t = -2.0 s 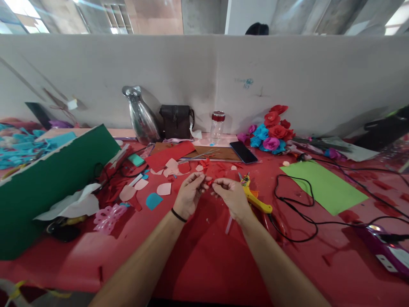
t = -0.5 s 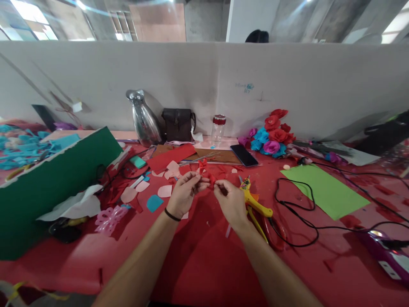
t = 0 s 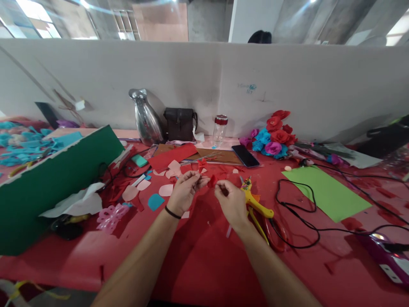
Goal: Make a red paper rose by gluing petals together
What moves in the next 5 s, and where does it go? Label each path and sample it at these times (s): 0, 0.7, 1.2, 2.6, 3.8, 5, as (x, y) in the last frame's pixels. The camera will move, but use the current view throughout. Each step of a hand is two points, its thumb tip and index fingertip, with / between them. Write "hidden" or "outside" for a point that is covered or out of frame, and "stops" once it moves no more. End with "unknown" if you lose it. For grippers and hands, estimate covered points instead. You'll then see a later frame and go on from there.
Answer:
red paper rose: (207, 178) (200, 165) (213, 174) (219, 177) (212, 179) (214, 177)
left hand: (202, 174)/(198, 176) (199, 172)/(195, 173) (211, 179)/(208, 181) (214, 185)/(214, 191) (213, 190)/(211, 185) (215, 185)/(215, 184)
right hand: (216, 186)/(213, 188) (213, 186)/(213, 177) (216, 185)/(213, 185) (219, 182)/(228, 179) (214, 190)/(211, 189) (216, 187)/(213, 187)

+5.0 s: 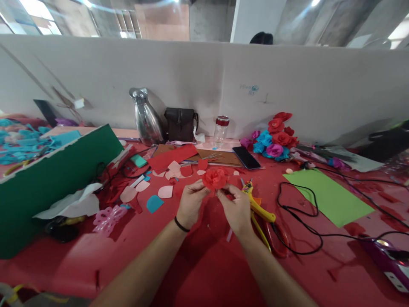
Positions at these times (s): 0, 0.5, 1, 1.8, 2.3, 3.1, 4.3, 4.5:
red paper rose: (215, 179) (214, 180) (216, 181) (217, 179) (218, 179) (206, 167) (211, 174) (214, 175)
yellow hot glue gun: (254, 203) (254, 203) (254, 203) (254, 203) (254, 203) (244, 198) (234, 194) (236, 193)
left hand: (216, 187)/(216, 186) (217, 186)/(218, 185) (218, 188)/(219, 188) (214, 188)/(214, 182) (216, 195)/(215, 182) (209, 182)/(206, 179) (209, 187)/(207, 182) (211, 188)/(210, 184)
right hand: (217, 189)/(214, 189) (216, 192)/(213, 189) (215, 193)/(212, 195) (215, 190)/(212, 189) (216, 187)/(215, 186) (242, 196)/(238, 185) (225, 201)/(232, 206) (226, 198)/(231, 202)

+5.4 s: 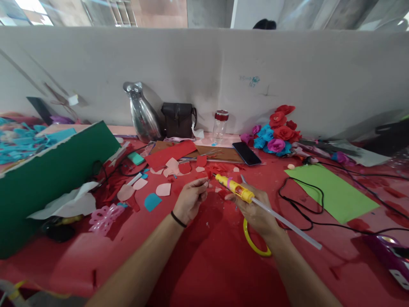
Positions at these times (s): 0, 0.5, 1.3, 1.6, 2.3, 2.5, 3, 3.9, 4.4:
red paper rose: (213, 172) (213, 173) (205, 168) (208, 168) (222, 181) (221, 181) (222, 179) (221, 179) (225, 178)
yellow hot glue gun: (237, 189) (234, 192) (246, 189) (243, 196) (260, 209) stops
left hand: (211, 186)/(209, 181) (210, 185)/(209, 181) (205, 182)/(200, 180) (207, 185)/(203, 181) (218, 189)/(215, 189) (217, 186)/(215, 190) (219, 187)/(216, 190) (218, 186)/(218, 186) (217, 190)/(222, 187)
right hand: (227, 192)/(234, 202) (226, 195)/(232, 203) (250, 195)/(249, 196) (254, 202)/(246, 193) (227, 189)/(226, 186) (226, 189)/(227, 186) (225, 189)/(226, 186) (223, 192)/(220, 186) (221, 192)/(222, 186)

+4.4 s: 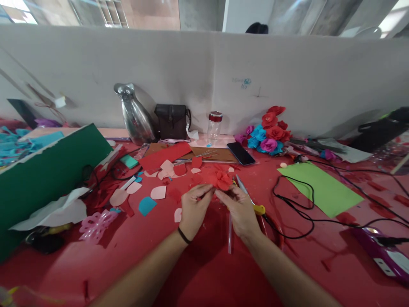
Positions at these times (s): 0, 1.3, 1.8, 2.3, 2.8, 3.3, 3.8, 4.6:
red paper rose: (220, 179) (219, 182) (220, 183) (222, 186) (222, 185) (222, 185) (221, 195) (226, 202)
left hand: (213, 191)/(218, 188) (216, 195)/(214, 189) (218, 193)/(215, 188) (210, 194)/(210, 174) (206, 194)/(208, 173) (203, 191)/(205, 176) (221, 200)/(223, 199) (215, 198)/(219, 209)
right hand: (216, 192)/(218, 187) (216, 194)/(215, 190) (216, 193)/(214, 187) (216, 196)/(214, 185) (216, 194)/(214, 186) (217, 194)/(215, 188) (217, 199)/(215, 194) (235, 182)/(226, 191)

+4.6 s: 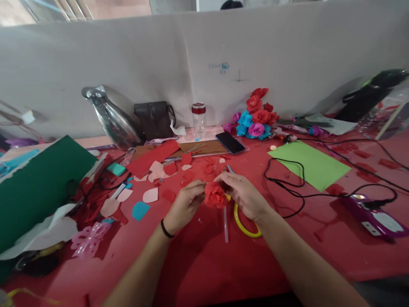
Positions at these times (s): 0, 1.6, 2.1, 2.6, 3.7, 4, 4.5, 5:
red paper rose: (215, 195) (206, 190) (196, 172) (186, 167) (192, 169) stops
yellow hot glue gun: (228, 197) (228, 197) (228, 197) (225, 189) (219, 182) stops
left hand: (205, 193)/(210, 203) (211, 193)/(214, 190) (199, 182)/(195, 187) (190, 178)/(184, 181) (191, 182)/(188, 182) stops
right hand: (220, 174)/(214, 184) (240, 159)/(218, 168) (226, 172)/(223, 176) (239, 195)/(231, 186) (212, 191)/(220, 190) stops

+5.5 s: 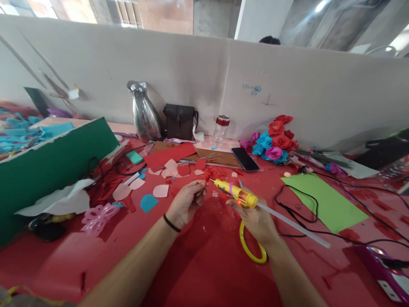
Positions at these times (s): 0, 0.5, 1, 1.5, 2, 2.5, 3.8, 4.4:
red paper rose: (210, 174) (206, 172) (211, 175) (209, 174) (210, 174) (213, 176) (203, 182) (219, 192)
yellow hot glue gun: (238, 193) (238, 194) (238, 193) (242, 191) (237, 194) (238, 193) (225, 200) (227, 216)
left hand: (207, 185)/(203, 188) (204, 184)/(200, 187) (208, 186)/(206, 188) (207, 185)/(204, 187) (207, 185)/(204, 187) (210, 186)/(207, 188) (210, 189)/(205, 187) (224, 204)/(220, 199)
right hand: (227, 200)/(233, 203) (227, 202)/(231, 201) (228, 201)/(232, 202) (230, 198)/(238, 202) (226, 201)/(231, 203) (227, 199)/(233, 204) (227, 208)/(226, 202) (237, 192)/(230, 201)

